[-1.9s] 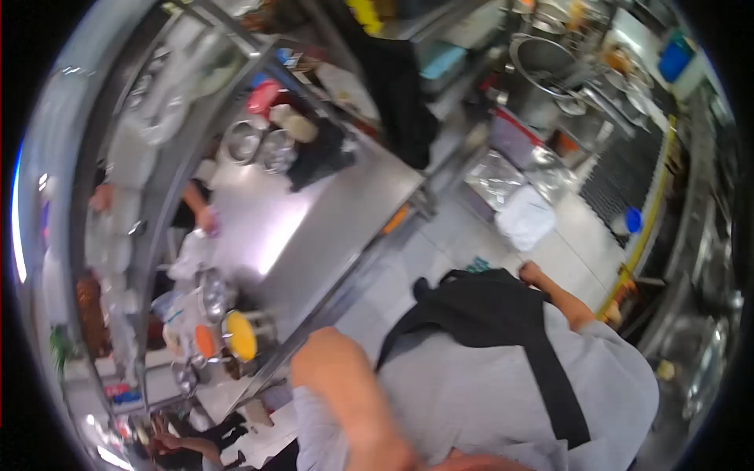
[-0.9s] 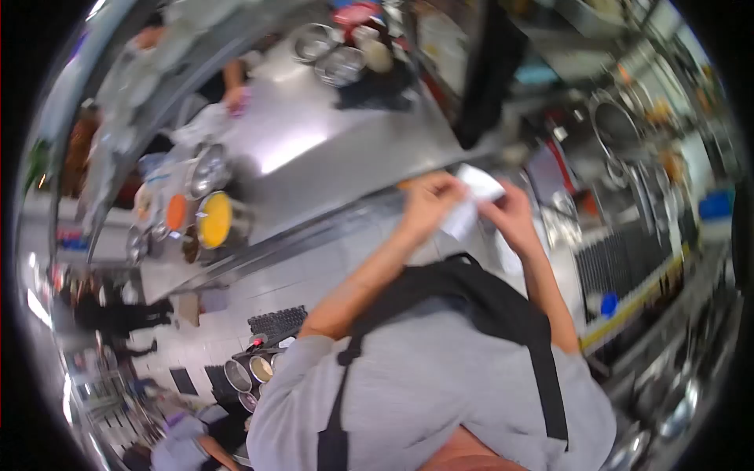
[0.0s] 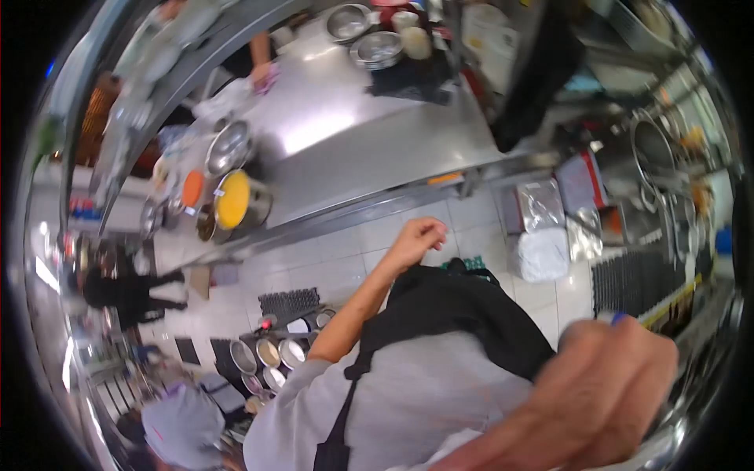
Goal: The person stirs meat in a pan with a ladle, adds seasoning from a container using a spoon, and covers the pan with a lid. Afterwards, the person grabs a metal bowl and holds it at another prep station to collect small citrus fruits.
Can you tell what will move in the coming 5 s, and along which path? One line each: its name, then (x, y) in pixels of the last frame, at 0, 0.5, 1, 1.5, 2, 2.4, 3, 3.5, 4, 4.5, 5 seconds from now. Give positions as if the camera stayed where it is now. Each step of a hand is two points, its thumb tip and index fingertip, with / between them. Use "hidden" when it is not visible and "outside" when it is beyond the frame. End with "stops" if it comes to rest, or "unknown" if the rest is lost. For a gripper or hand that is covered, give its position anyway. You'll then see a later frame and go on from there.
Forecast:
small stainless steel bowl: (377, 49) (377, 49) (377, 49) (377, 49) (377, 49) (377, 49) (378, 54) (362, 31) (552, 239) (668, 316) (717, 287)
left hand: (443, 230)/(447, 232) (452, 241)/(453, 234) (419, 261)/(420, 253) (446, 247)/(452, 239) (435, 246)/(439, 239) (367, 98)/(371, 95) (353, 59)/(349, 59) (344, 47)/(343, 49) (528, 238)/(527, 236) (666, 300)/(666, 298) (717, 275)/(717, 272)
right hand: outside (530, 445)/outside (514, 334)/(515, 336) (503, 345)/(500, 348) (505, 339)/(501, 342) (507, 335)/(502, 339) (492, 335)/(487, 339) (498, 354)/(494, 354) (553, 377)/(550, 376) (590, 374)/(585, 375) (619, 358)/(616, 360)

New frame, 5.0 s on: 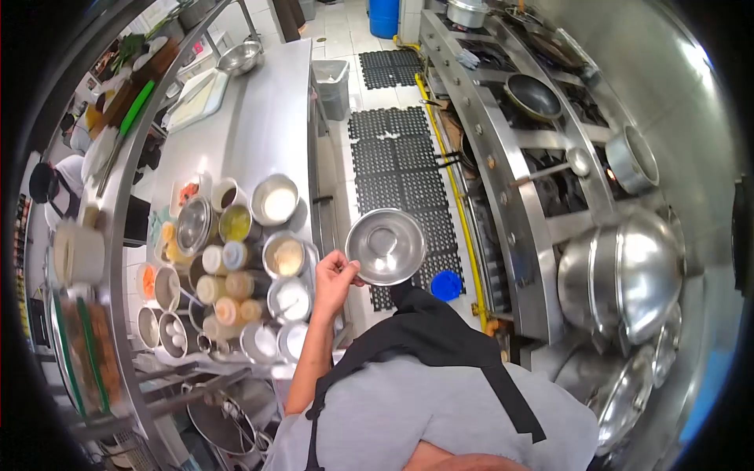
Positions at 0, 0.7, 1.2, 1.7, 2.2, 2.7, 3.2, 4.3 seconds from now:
small stainless steel bowl: (385, 246) (359, 81) (370, 24) (344, 10) outside (295, 8) (242, 20) (151, 79)
left hand: (357, 262)/(348, 271) (342, 91)/(337, 92) (356, 26)/(352, 28) (336, 14)/(335, 15) outside/(320, 1) (296, 11)/(296, 12) (242, 24)/(242, 25) (153, 86)/(152, 87)
right hand: (473, 347)/(474, 350) (414, 112)/(413, 113) (412, 62)/(413, 65) (374, 13)/(375, 16) (359, 3)/(359, 5) (306, 2)/(303, 5) (252, 12)/(242, 14) (159, 71)/(154, 74)

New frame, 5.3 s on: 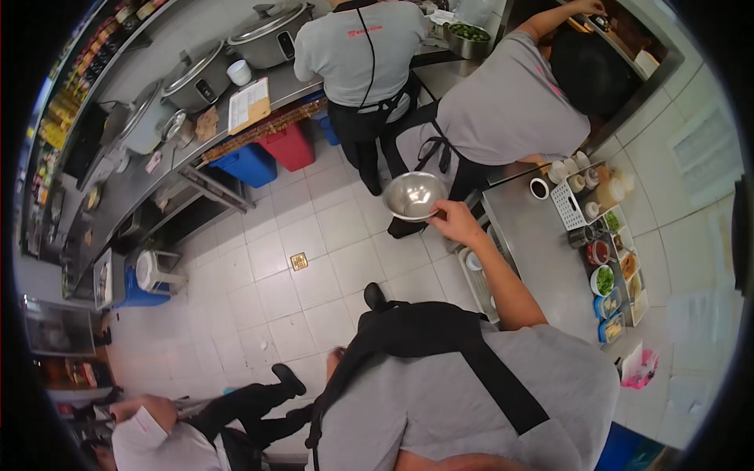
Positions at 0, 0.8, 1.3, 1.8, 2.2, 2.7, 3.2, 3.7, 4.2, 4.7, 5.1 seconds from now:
small stainless steel bowl: (415, 195) (447, 65) (454, 75) (462, 80) (466, 75) (462, 67) stops
handful of small green citrus fruits: hidden hidden hidden hidden hidden hidden hidden hidden (463, 28) (475, 31) (464, 60)
left hand: (342, 348)/(342, 348) (313, 157)/(318, 156) (311, 56)/(318, 55) (309, 52)/(317, 51) (328, 46)/(341, 42) (388, 46)/(399, 44) (398, 53)/(409, 52) (405, 53)/(412, 54) (390, 56)/(396, 57) (383, 60)/(388, 62) (381, 61)/(388, 62)
right hand: (430, 220)/(433, 214) (432, 77)/(435, 76) (437, 81)/(443, 80) (443, 82)/(449, 82) (450, 77)/(454, 77) (452, 65)/(461, 67) (454, 26)/(459, 23) (451, 28)/(456, 30) (460, 30)/(461, 28) (483, 32)/(481, 32) (467, 60)/(469, 61)

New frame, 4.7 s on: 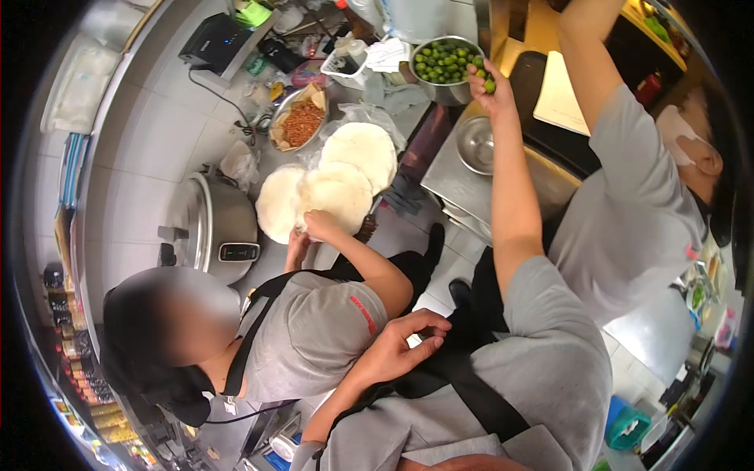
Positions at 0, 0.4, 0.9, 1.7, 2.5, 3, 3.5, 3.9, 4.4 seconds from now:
handful of small green citrus fruits: (483, 78) (488, 135) (496, 128) (476, 154) stops
handful of small green citrus fruits: hidden hidden hidden hidden (444, 63) (472, 62) (503, 136) (499, 145) (496, 149)
left hand: (440, 340)/(447, 330) (444, 353)/(453, 341) (442, 349)/(452, 338) (440, 348)/(450, 336) (439, 326)/(446, 314) (442, 335)/(450, 323) (446, 350)/(455, 339) stops
right hand: (485, 61)/(477, 61) (484, 122)/(485, 119) (527, 113)/(497, 104) (480, 109)/(481, 100) (443, 59)/(433, 49) (491, 47)/(466, 42) (533, 123)/(502, 104) (529, 130)/(498, 112) (524, 133)/(494, 117)

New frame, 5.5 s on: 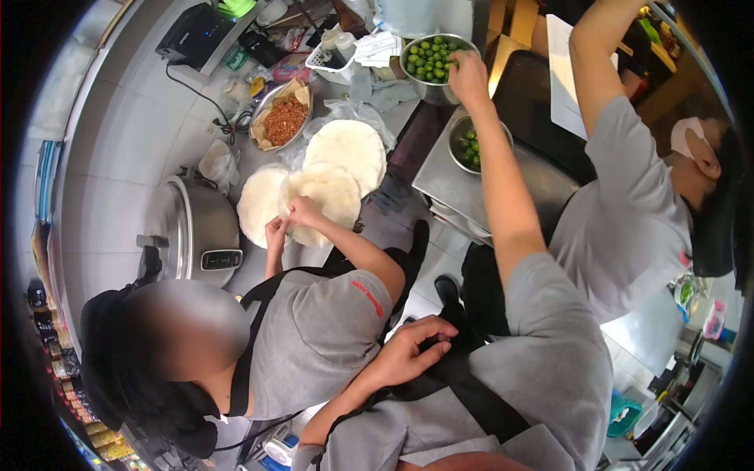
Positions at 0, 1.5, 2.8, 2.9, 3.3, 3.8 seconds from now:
small stainless steel bowl: (477, 144) (477, 144) (477, 143) (482, 147) (489, 158) (459, 324)
left hand: (446, 347)/(454, 335) (454, 345)/(462, 333) (450, 347)/(457, 335) (451, 348)/(457, 336) (453, 378)/(461, 366) (406, 434)/(414, 427)
right hand: (452, 65)/(452, 56) (514, 97)/(494, 85) (498, 154)/(505, 146) (504, 158)/(509, 149) (508, 176)/(509, 165) (481, 340)/(474, 324)

